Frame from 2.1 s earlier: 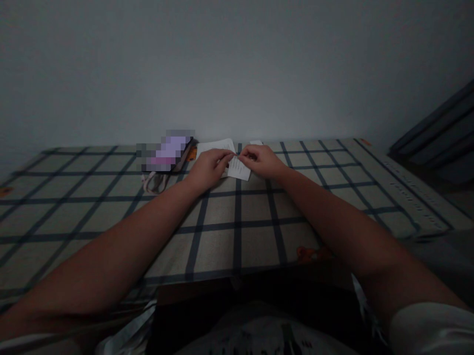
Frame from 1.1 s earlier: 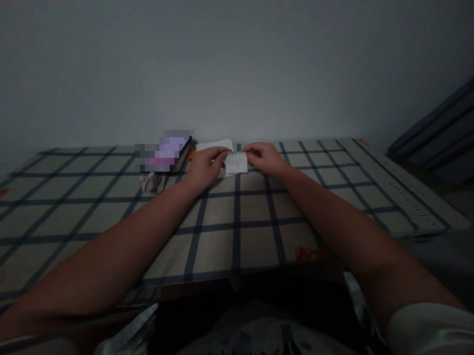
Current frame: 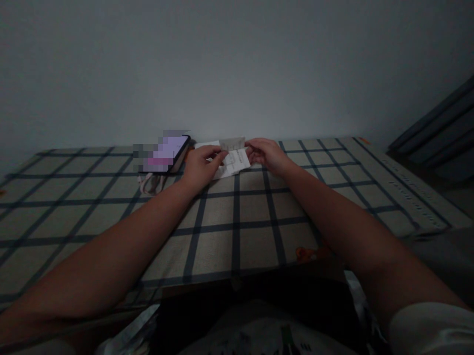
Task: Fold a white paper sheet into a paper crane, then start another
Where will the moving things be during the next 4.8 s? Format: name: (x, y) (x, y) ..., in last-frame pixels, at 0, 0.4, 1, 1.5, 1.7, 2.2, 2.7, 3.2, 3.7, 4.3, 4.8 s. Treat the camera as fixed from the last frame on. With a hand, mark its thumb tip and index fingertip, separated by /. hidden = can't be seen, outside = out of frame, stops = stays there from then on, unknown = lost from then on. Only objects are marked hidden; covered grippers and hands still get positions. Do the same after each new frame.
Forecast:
creased white printed paper square: (236, 156) (233, 150) (236, 142) (235, 141) (236, 141) (236, 144) (236, 146) (236, 145) (236, 146) (238, 146) (230, 144)
left hand: (226, 154)/(226, 154) (224, 151)/(217, 133) (206, 133)/(233, 147) (195, 129)/(233, 146) (194, 130)/(234, 146) (206, 133)/(236, 147) (224, 145)/(235, 146) (221, 142)/(234, 146) (223, 148)/(236, 149) (218, 149)/(233, 146) (210, 144)/(229, 144)
right hand: (248, 143)/(243, 148) (244, 148)/(240, 149) (244, 146)/(245, 148) (242, 144)/(243, 152) (242, 143)/(245, 152) (244, 147)/(246, 153) (245, 146)/(247, 153) (244, 146)/(247, 152) (244, 147)/(247, 154) (242, 149)/(245, 153) (240, 149)/(243, 152)

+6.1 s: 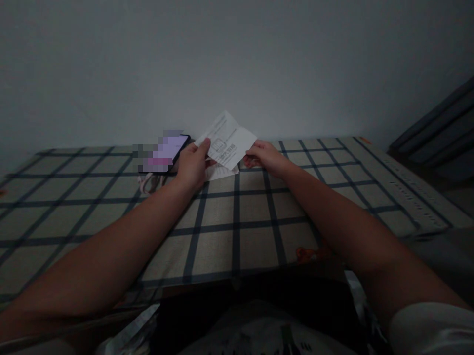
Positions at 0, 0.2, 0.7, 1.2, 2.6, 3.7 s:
creased white printed paper square: (227, 141) (226, 141) (226, 143) (237, 138) (234, 143) (236, 146)
left hand: (210, 138)/(212, 144) (210, 139)/(210, 144) (213, 141)/(208, 133) (227, 152)/(226, 139) (231, 153)/(230, 155) (233, 154)/(225, 165)
right hand: (244, 152)/(243, 150) (246, 148)/(247, 127) (246, 152)/(241, 142) (249, 138)/(253, 143) (242, 154)/(242, 148) (240, 168)/(232, 157)

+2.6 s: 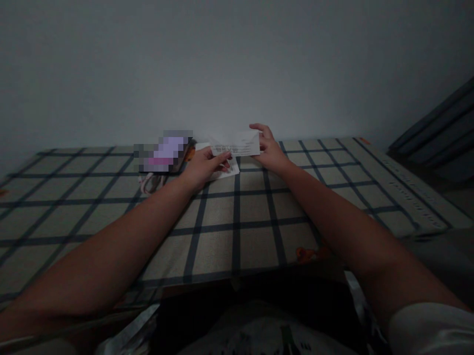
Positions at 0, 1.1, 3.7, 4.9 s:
left hand: (232, 153)/(230, 155) (233, 155)/(226, 166) (230, 156)/(228, 154) unknown
right hand: (242, 155)/(242, 148) (240, 169)/(232, 157) (241, 154)/(249, 158) (239, 155)/(239, 153)

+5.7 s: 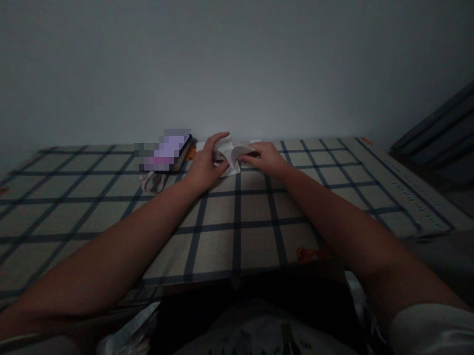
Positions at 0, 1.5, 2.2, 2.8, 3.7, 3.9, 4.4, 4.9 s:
right hand: (238, 159)/(242, 161) (239, 159)/(239, 141) (237, 158)/(244, 154) (238, 157)/(241, 151) (239, 156)/(245, 147) (240, 155)/(246, 149) (242, 155)/(247, 156) (239, 158)/(245, 161)

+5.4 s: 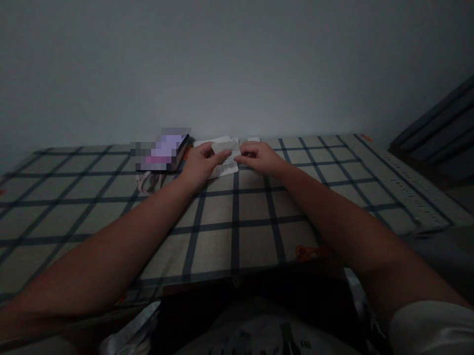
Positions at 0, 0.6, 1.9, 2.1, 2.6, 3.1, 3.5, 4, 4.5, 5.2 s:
left hand: (231, 152)/(228, 150) (228, 147)/(228, 148) (234, 158)/(228, 148) (235, 159)/(228, 149) (235, 159)/(231, 156) (236, 160)/(232, 160) (234, 156)/(235, 157) (233, 156)/(231, 156) (236, 158)/(231, 156) (235, 160)/(230, 159)
right hand: (234, 160)/(243, 162) (233, 157)/(244, 162) (239, 153)/(236, 151) (239, 156)/(236, 152) (240, 154)/(236, 155) (239, 143)/(238, 148) (239, 145)/(242, 146) (237, 153)/(242, 156) (236, 156)/(237, 156) (235, 155)/(234, 154)

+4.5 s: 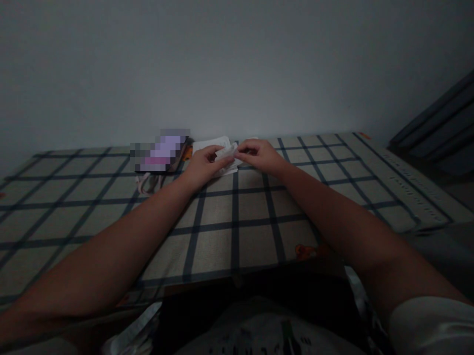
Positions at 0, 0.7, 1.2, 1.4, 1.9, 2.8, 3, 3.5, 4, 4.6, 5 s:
left hand: (235, 159)/(230, 156) (234, 161)/(229, 159) (234, 160)/(228, 161) (235, 162)/(230, 162) (227, 152)/(221, 151) (232, 154)/(230, 158) (231, 153)/(231, 155) (227, 148)/(226, 144) (230, 152)/(228, 150) (230, 155)/(229, 150) (229, 156)/(231, 156)
right hand: (235, 156)/(236, 156) (234, 155)/(233, 154) (233, 158)/(232, 150) (232, 157)/(234, 157) (231, 159)/(234, 157) (234, 146)/(240, 157) (234, 144)/(240, 156) (235, 151)/(237, 149) (234, 151)/(238, 148) (233, 154)/(235, 152) (234, 155)/(235, 154)

